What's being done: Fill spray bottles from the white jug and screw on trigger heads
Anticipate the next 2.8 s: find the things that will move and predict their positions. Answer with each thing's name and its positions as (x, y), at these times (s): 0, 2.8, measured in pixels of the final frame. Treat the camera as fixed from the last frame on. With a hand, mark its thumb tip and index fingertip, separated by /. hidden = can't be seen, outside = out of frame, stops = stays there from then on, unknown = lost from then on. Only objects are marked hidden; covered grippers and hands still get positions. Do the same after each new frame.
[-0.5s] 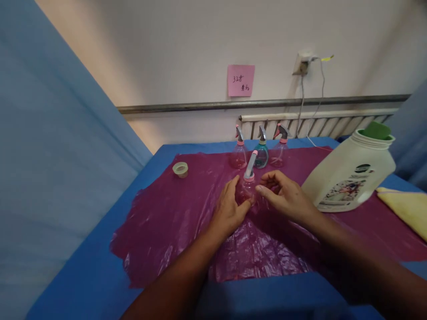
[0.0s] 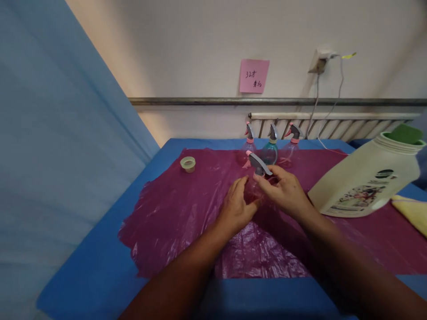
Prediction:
grey and pink trigger head: (258, 164) (169, 213)
right hand: (256, 177)/(257, 175) (218, 217)/(209, 209)

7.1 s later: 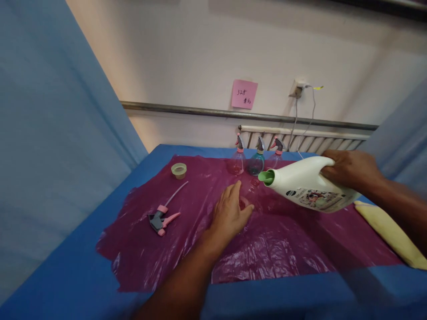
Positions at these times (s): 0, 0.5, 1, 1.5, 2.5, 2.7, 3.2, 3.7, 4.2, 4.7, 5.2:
white jug with green spout: (310, 183) (314, 183) (317, 182) (319, 182) (321, 182) (321, 182) (323, 182) stops
right hand: (322, 166)/(322, 163) (326, 165)/(327, 164) (326, 163)/(329, 164) (328, 163)/(332, 163) (330, 161)/(335, 161) (329, 160)/(337, 160) (331, 159)/(339, 161) stops

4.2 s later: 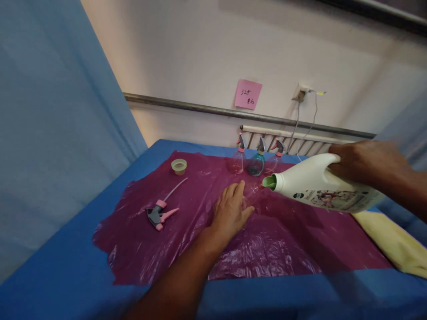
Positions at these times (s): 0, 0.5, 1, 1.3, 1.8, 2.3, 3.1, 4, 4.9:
clear pink spray bottle: (250, 195) (250, 195) (250, 195) (250, 195) (250, 196) (250, 195) (250, 196) (247, 195) (240, 193)
white jug with green spout: (322, 184) (323, 184) (323, 184) (323, 184) (323, 184) (322, 183) (322, 183) (304, 191) (319, 186)
left hand: (250, 209)/(245, 183) (250, 209)/(245, 183) (249, 209)/(244, 184) (250, 209)/(245, 184) (250, 209)/(246, 184) (250, 209)/(245, 184) (250, 209)/(245, 183) (247, 207)/(241, 183) (245, 200)/(233, 180)
right hand: (331, 163)/(338, 164) (332, 164)/(338, 165) (332, 163)/(339, 164) (332, 163)/(339, 165) (332, 163)/(340, 164) (331, 162)/(339, 164) (331, 162)/(339, 164) (319, 173)/(319, 174) (333, 186)/(337, 185)

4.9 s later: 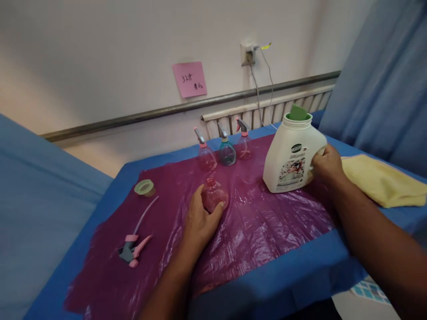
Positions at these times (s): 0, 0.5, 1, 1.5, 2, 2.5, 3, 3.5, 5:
grey and pink trigger head: (131, 252) (131, 252) (129, 260) (128, 269) (170, 152) (200, 148) (208, 182) (214, 184) (211, 181)
left hand: (220, 202)/(204, 185) (224, 207)/(207, 188) (228, 212)/(210, 190) (224, 211)/(208, 189) (222, 209)/(209, 191) (222, 209)/(207, 189) (223, 208)/(210, 188) stops
right hand: (305, 151)/(309, 148) (255, 191)/(252, 188) (117, 269)/(118, 273) (117, 278)/(125, 263) (167, 166)/(167, 165) (197, 158)/(210, 161) (203, 190)/(201, 187) (211, 192)/(206, 187) (210, 191)/(207, 179)

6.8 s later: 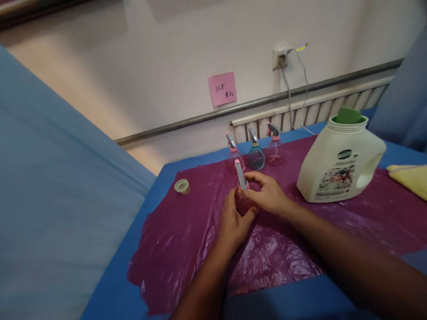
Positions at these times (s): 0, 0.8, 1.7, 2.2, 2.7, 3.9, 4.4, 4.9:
clear pink spray bottle: (246, 201) (246, 199) (207, 179) (201, 176) (196, 174) stops
grey and pink trigger head: (240, 175) (243, 173) (199, 160) (194, 157) (189, 154) stops
clear pink spray bottle with trigger head: (235, 157) (235, 157) (235, 157) (235, 157) (235, 157) (235, 157) (232, 156) (241, 184)
left hand: (257, 207)/(243, 188) (255, 207)/(242, 187) (215, 181)/(204, 173) unknown
right hand: (240, 190)/(241, 182) (256, 174)/(246, 181) (258, 174)/(249, 181) (253, 178)/(248, 187) (249, 183)/(247, 191) unknown

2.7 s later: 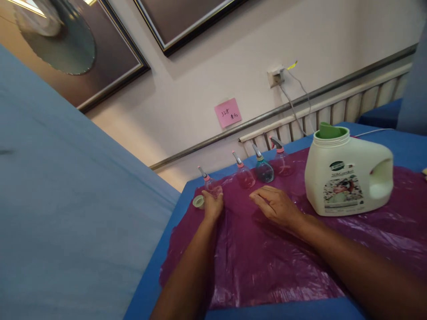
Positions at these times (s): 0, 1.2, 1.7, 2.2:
clear pink spray bottle with trigger head: (245, 175) (245, 175) (242, 170) (247, 198)
left hand: (223, 192)/(215, 187) (224, 210)/(216, 197) (253, 173)/(240, 167) (256, 205)/(243, 188)

